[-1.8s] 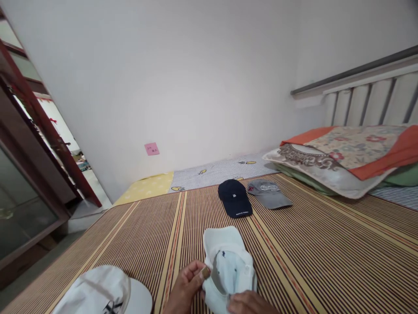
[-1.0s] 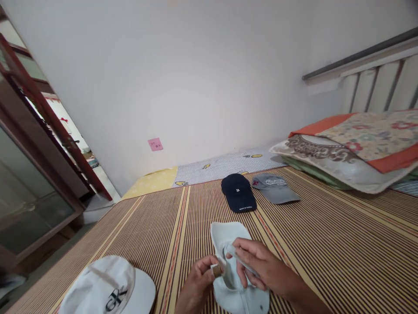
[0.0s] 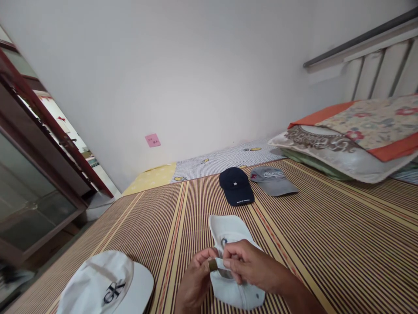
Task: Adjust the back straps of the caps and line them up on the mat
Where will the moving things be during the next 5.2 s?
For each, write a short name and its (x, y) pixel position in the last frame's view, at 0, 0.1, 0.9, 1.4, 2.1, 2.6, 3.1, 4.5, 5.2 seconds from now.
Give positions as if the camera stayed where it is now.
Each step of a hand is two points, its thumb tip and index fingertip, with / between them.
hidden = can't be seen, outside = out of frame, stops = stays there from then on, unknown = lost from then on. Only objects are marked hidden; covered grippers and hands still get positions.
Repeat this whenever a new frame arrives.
left hand: (214, 260)/(216, 267) (215, 259)/(216, 268) (214, 258)/(215, 268) (219, 267)/(216, 272) (218, 267)/(216, 275) (222, 265)/(223, 275) (221, 266)/(217, 271) (224, 270)/(220, 271) (228, 266)/(224, 273)
right hand: (223, 264)/(230, 273) (225, 265)/(231, 274) (225, 267)/(230, 274) (225, 272)/(230, 278) (228, 272)/(228, 277) (226, 276)/(228, 267) (236, 273)/(232, 269) (239, 268)/(236, 269) (236, 273)/(238, 275)

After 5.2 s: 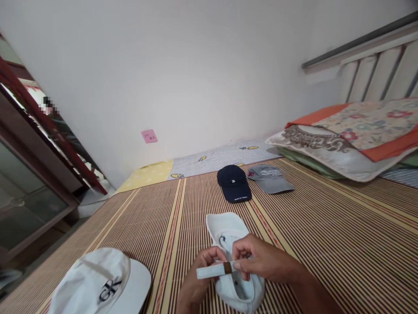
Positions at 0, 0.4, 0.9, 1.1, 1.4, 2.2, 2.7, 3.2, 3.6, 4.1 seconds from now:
left hand: (228, 261)/(223, 268) (203, 242)/(221, 258) (220, 264)/(222, 263) (228, 267)/(226, 262) (231, 270)/(223, 272) (231, 271)/(227, 270) (227, 270)/(221, 271) (229, 267)/(222, 273) (226, 264)/(221, 272) (218, 268)/(209, 272)
right hand: (235, 268)/(237, 270) (237, 265)/(238, 268) (235, 260)/(236, 268) (238, 253)/(232, 260) (242, 261)/(241, 264) (242, 269)/(235, 260) (231, 281)/(232, 269) (236, 276)/(236, 273) (236, 269)/(238, 271) (247, 261)/(250, 265)

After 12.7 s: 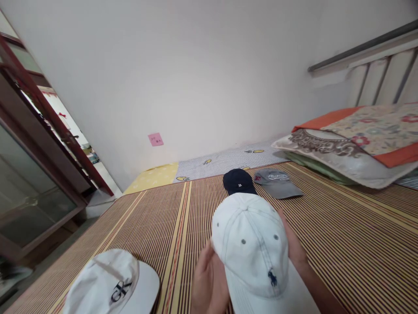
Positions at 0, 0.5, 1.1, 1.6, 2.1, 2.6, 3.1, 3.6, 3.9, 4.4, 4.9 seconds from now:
white cap with navy polo logo: (256, 255) (253, 251) (242, 249) (212, 235) (203, 212) (207, 190) (211, 199) (210, 197) (211, 198) (208, 185) (209, 195)
left hand: (211, 241)/(229, 231) (226, 258)/(225, 236) (217, 250)/(211, 227) (195, 243)/(185, 227) (188, 241)/(185, 227) (193, 244)/(193, 236) (192, 244)/(194, 236) (194, 244)/(195, 237) (195, 245)/(196, 237) stops
right hand: (276, 207)/(253, 204) (278, 202)/(252, 200) (261, 208)/(246, 204) (239, 236)/(230, 230) (224, 227)/(218, 217) (216, 199)/(216, 198) (221, 207)/(220, 207) (219, 204)/(219, 205) (223, 208)/(223, 208) (220, 194)/(219, 195) (221, 202)/(220, 202)

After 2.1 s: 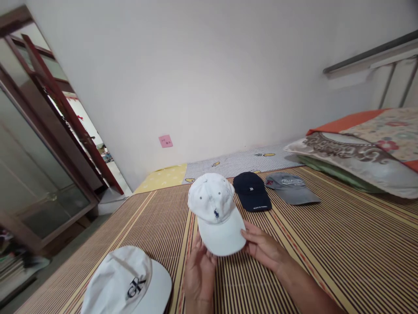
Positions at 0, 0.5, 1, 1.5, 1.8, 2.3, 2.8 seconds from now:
white cap with navy polo logo: (216, 214) (218, 192) (222, 201) (220, 199) (221, 200) (218, 186) (219, 197)
left hand: (201, 241)/(197, 227) (205, 246)/(205, 238) (204, 245)/(206, 237) (206, 246)/(207, 238) (207, 246)/(207, 238) (208, 246)/(210, 239) (210, 245)/(211, 240)
right hand: (238, 229)/(231, 219) (227, 202)/(227, 200) (232, 210)/(231, 210) (230, 207)/(229, 208) (234, 211)/(234, 211) (231, 197)/(229, 197) (232, 204)/(231, 205)

